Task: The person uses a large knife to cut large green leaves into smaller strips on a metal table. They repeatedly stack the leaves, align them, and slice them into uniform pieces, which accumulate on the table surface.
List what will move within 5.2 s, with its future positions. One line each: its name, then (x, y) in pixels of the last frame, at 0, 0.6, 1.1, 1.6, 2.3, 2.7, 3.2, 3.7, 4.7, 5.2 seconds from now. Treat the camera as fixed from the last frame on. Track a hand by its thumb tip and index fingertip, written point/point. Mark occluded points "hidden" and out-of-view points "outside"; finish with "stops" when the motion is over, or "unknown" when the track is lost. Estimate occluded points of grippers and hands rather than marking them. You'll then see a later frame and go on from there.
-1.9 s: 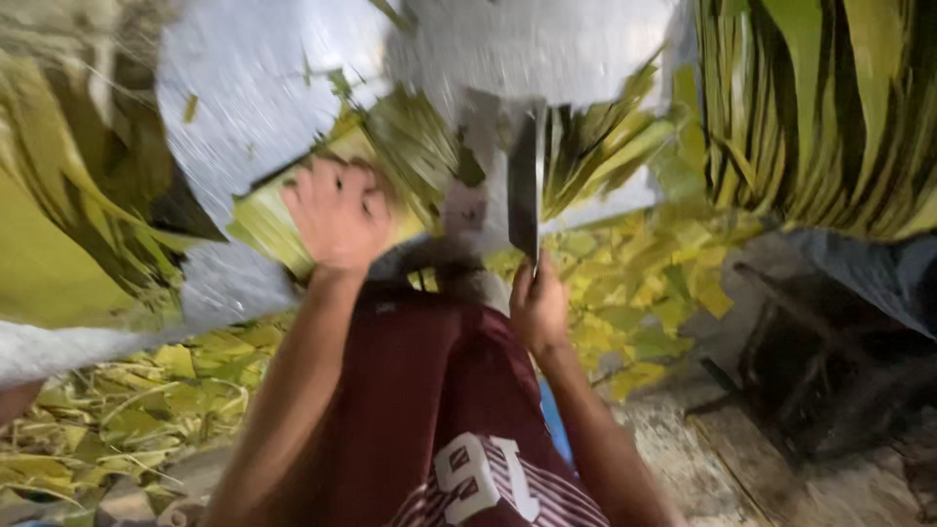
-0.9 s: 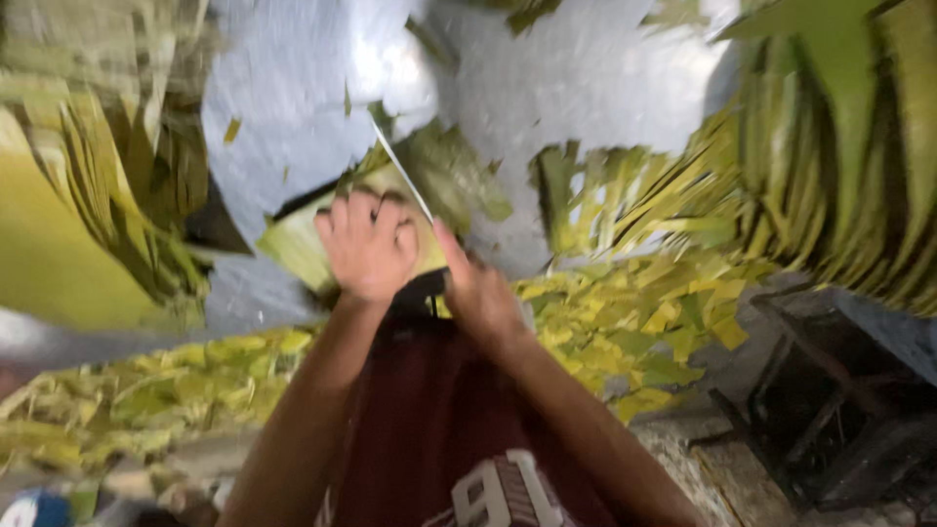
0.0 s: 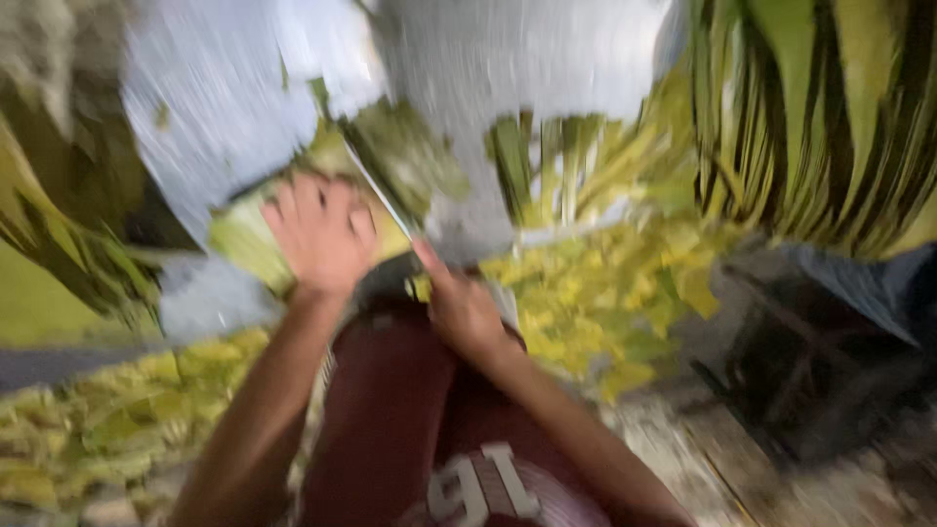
steel cleaver: (381, 190) (481, 165) (472, 176) (563, 221) (473, 261) (489, 250) (450, 239) (436, 216) (422, 122) (428, 173)
small stack of banana leaves with round template: (305, 217) (316, 218) (322, 214) (324, 208) (364, 209) (349, 201) (344, 190) (345, 176) (355, 172) (357, 175)
bunch of dark leaf edge trimmings: (410, 158) (469, 120) hidden hidden hidden hidden hidden hidden hidden hidden
triangular leaf offcuts: hidden hidden hidden hidden hidden hidden hidden hidden (524, 107) (597, 112)
left hand: (352, 205)/(349, 198) (354, 208)/(348, 203) (346, 204)/(346, 201) (352, 197)/(345, 184) (383, 219)/(384, 183) (391, 219)/(405, 200) (394, 204)/(397, 190) (398, 192)/(403, 175) (406, 194)/(407, 181) (416, 189)/(412, 184)
right hand: (430, 277)/(413, 220) (477, 243)/(510, 203) (497, 274)/(508, 237) (560, 269)/(554, 264) (503, 313)/(506, 292) (485, 336)/(507, 300) (430, 340)/(462, 289) (413, 331)/(453, 268) (408, 260)/(438, 203) (411, 256)/(437, 214)

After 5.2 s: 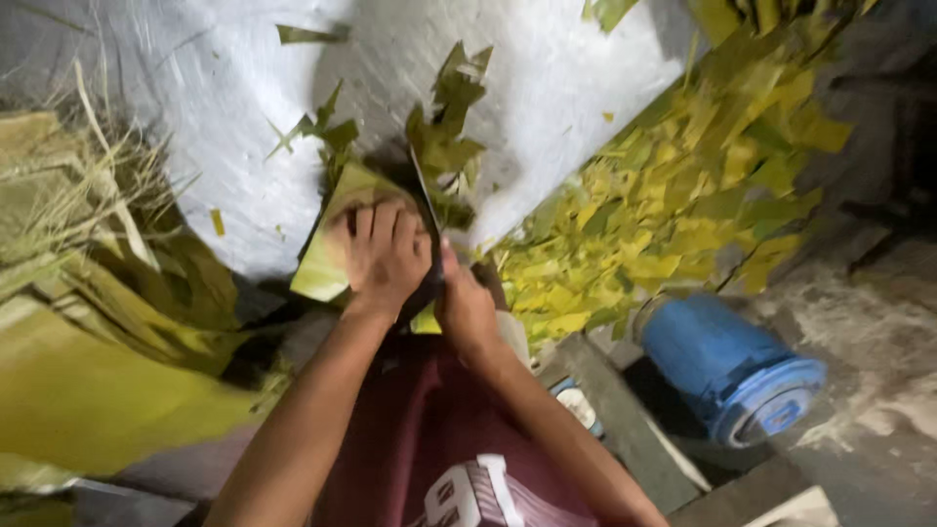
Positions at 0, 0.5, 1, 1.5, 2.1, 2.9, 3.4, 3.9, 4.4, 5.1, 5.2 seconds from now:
steel cleaver: (426, 198) (568, 198) (425, 200) (576, 179) (443, 72) (343, 188) (331, 184) (303, 180) (346, 171) (305, 139) (258, 60)
small stack of banana leaves with round template: (362, 237) (369, 232) (365, 229) (355, 222) (332, 248) (343, 250) (352, 245) (351, 243) (338, 248) (331, 260) (327, 256)
triangular leaf offcuts: (451, 120) (451, 120) (451, 120) (451, 120) (496, 27) outside stops
clump of dark leaf corner offcuts: hidden hidden hidden hidden hidden hidden (350, 119) (350, 119) (350, 119) (284, 93) outside
left hand: (415, 222)/(410, 220) (406, 221)/(407, 222) (411, 221)/(409, 214) (400, 219)/(400, 214) (397, 224)/(379, 200) (414, 222)/(375, 193) (417, 209)/(396, 194) (411, 207)/(392, 197) (400, 213)/(380, 196) (398, 226)/(372, 209) (387, 227)/(366, 215)
right hand: (448, 274)/(448, 231) (538, 273)/(574, 228) (451, 290)/(451, 236) (538, 250)/(582, 202) (508, 158)/(491, 89) (458, 164)/(383, 166) (440, 154)/(361, 164) (419, 151)/(355, 165) (429, 135)/(359, 152) (408, 99)/(343, 116) (395, 83)/(327, 65)

